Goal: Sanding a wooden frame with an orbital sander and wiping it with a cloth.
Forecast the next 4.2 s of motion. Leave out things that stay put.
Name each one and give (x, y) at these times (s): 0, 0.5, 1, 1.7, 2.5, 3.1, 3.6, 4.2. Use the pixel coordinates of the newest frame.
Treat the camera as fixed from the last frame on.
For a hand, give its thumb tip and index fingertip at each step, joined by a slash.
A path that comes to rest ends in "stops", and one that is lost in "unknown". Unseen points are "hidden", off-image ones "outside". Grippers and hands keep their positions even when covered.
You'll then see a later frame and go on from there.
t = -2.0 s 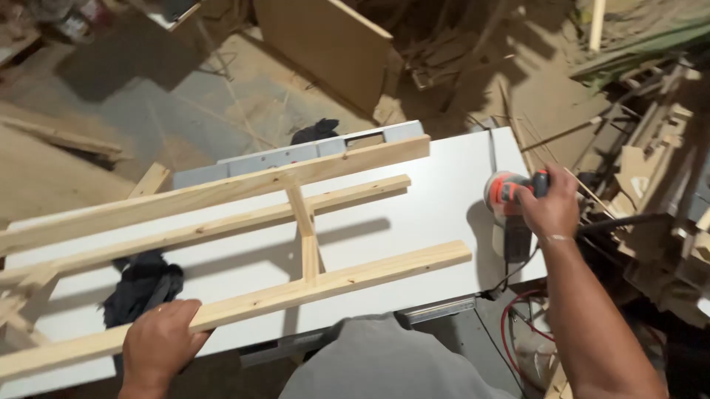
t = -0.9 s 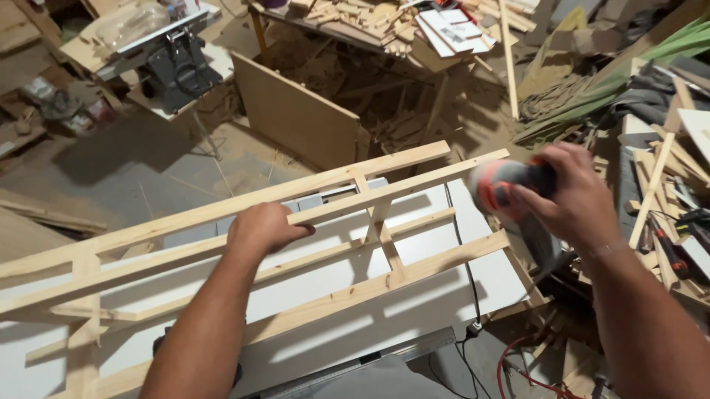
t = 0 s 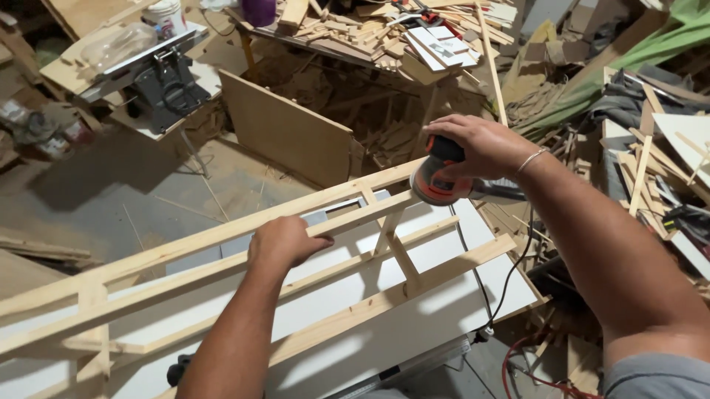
pine wooden frame: (244, 283) (251, 274) (250, 276) (252, 270) (241, 273) stops
orange and black orbital sander: (444, 174) (419, 185) (394, 192) (454, 168) (365, 199) (441, 167) (396, 184) (356, 198)
right hand: (441, 177)/(429, 132) (412, 181)/(401, 141) (394, 195)/(373, 154) (455, 172)/(438, 129) (368, 205)/(339, 166) (442, 177)/(423, 131) (398, 188)/(373, 146) (358, 204)/(332, 163)

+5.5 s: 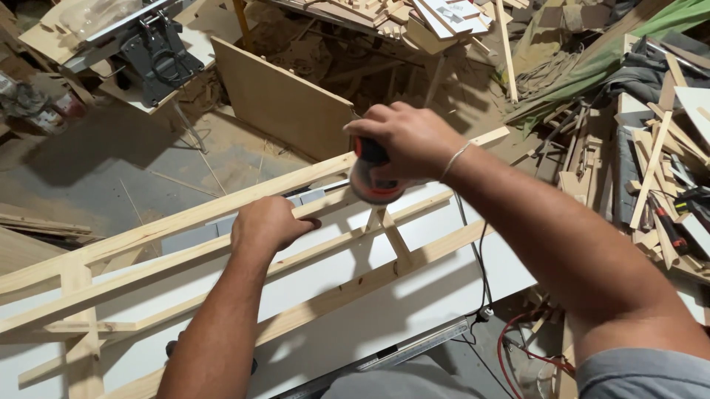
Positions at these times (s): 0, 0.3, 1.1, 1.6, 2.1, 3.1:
orange and black orbital sander: (376, 173) (338, 190) (458, 136) (400, 158) (355, 179) (437, 164)
right hand: (378, 176)/(350, 133) (344, 196)/(309, 150) (460, 140)/(446, 86) (398, 163)/(384, 120) (356, 183)/(331, 134) (439, 168)/(426, 121)

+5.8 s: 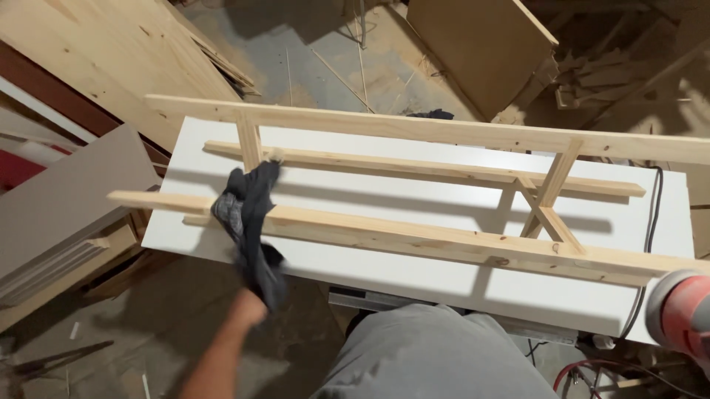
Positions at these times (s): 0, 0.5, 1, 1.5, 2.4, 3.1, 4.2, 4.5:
pine wooden frame: (405, 194) (405, 194) (405, 194) (406, 188) (380, 177) (368, 177) (370, 185) (375, 181)
orange and black orbital sander: hidden hidden outside outside outside (668, 165) (567, 164) (638, 170)
black cloth: (252, 227) (331, 347) (453, 285) (439, 293) stops
left hand: (268, 306)/(266, 306) (338, 334)/(337, 333) (426, 303)/(439, 271) (465, 268)/(464, 251) (453, 188)/(425, 177) (448, 182)/(438, 170) (457, 187)/(437, 172) (462, 187)/(440, 170)

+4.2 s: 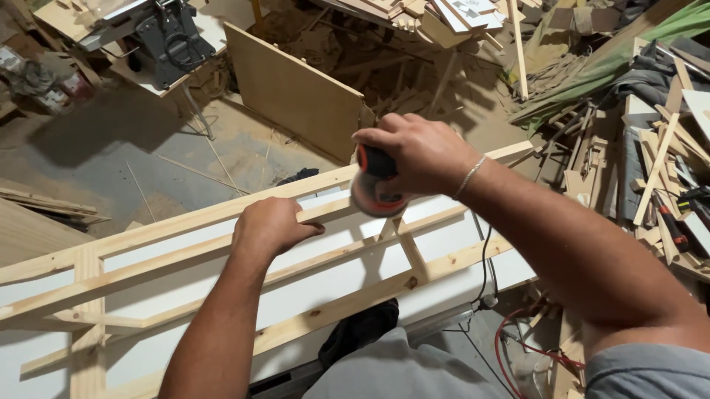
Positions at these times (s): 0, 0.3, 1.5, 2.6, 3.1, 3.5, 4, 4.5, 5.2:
pine wooden frame: (238, 264) (241, 258) (256, 256) (250, 261) (251, 263) (248, 267) stops
orange and black orbital sander: (378, 183) (422, 169) (422, 179) (445, 167) (474, 160) (441, 168) (427, 176) (369, 205) (422, 174)
left hand: (316, 232)/(298, 226) (321, 230)/(300, 224) (328, 236)/(307, 231) (324, 241)/(306, 238) (323, 241)/(306, 235) (323, 240)/(306, 234) (325, 243)/(308, 237) (323, 248)/(305, 241) (319, 243)/(304, 236)
right hand: (385, 193)/(360, 138) (426, 178)/(408, 121) (420, 183)/(403, 134) (445, 173)/(433, 120) (475, 166)/(467, 113) (442, 172)/(429, 118) (429, 182)/(411, 129) (365, 210)/(341, 160) (423, 182)/(408, 130)

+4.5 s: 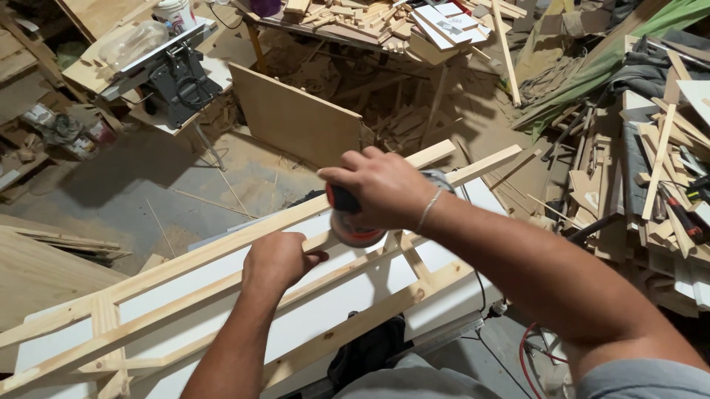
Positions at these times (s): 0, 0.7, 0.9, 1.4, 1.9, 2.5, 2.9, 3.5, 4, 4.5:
pine wooden frame: (248, 288) (248, 286) (251, 279) (254, 276) (251, 282) (251, 282) (253, 276) (258, 269) (254, 275) (248, 275)
orange and black orbital sander: (355, 217) (405, 185) (432, 174) (461, 164) (392, 191) (345, 214) (409, 181) (483, 170) (409, 185) (349, 208)
left hand: (317, 262)/(301, 258) (313, 258)/(299, 253) (316, 254)/(301, 252) (314, 256)/(302, 252) (314, 256)/(301, 251) (311, 258)/(299, 256) (313, 255)/(300, 255) (323, 257)/(294, 259) (310, 252)/(298, 251) (305, 252)/(296, 248)
right hand: (352, 222)/(325, 177) (407, 192)/(387, 145) (434, 183)/(419, 134) (460, 171)/(451, 124) (392, 198)/(369, 151) (341, 219)/(324, 173) (410, 188)/(397, 141) (479, 171)/(470, 125) (410, 190)/(393, 142) (349, 212)/(324, 166)

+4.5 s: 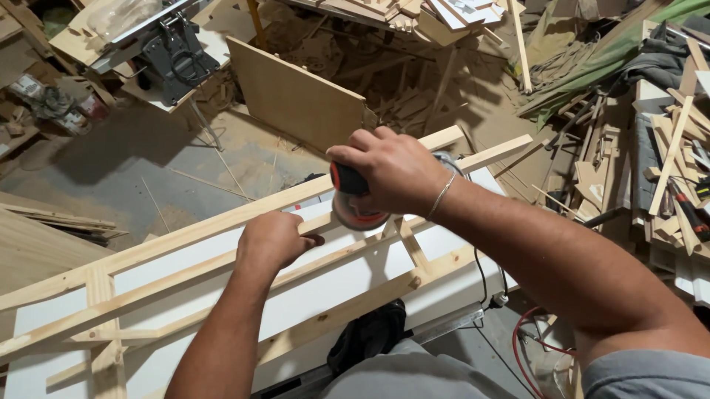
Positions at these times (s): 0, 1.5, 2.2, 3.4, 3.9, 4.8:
pine wooden frame: (251, 266) (253, 256) (254, 271) (236, 276) stops
orange and black orbital sander: (357, 199) (518, 165) (514, 181) (448, 177) (430, 174) (394, 184)
left hand: (310, 243)/(300, 239) (317, 325)/(308, 314) (302, 318)/(289, 312) (288, 252)/(273, 249) stops
right hand: (358, 204)/(332, 154) (527, 174)/(539, 113) (519, 193)/(530, 129) (450, 182)/(442, 129) (433, 184)/(421, 129) (395, 189)/(377, 136)

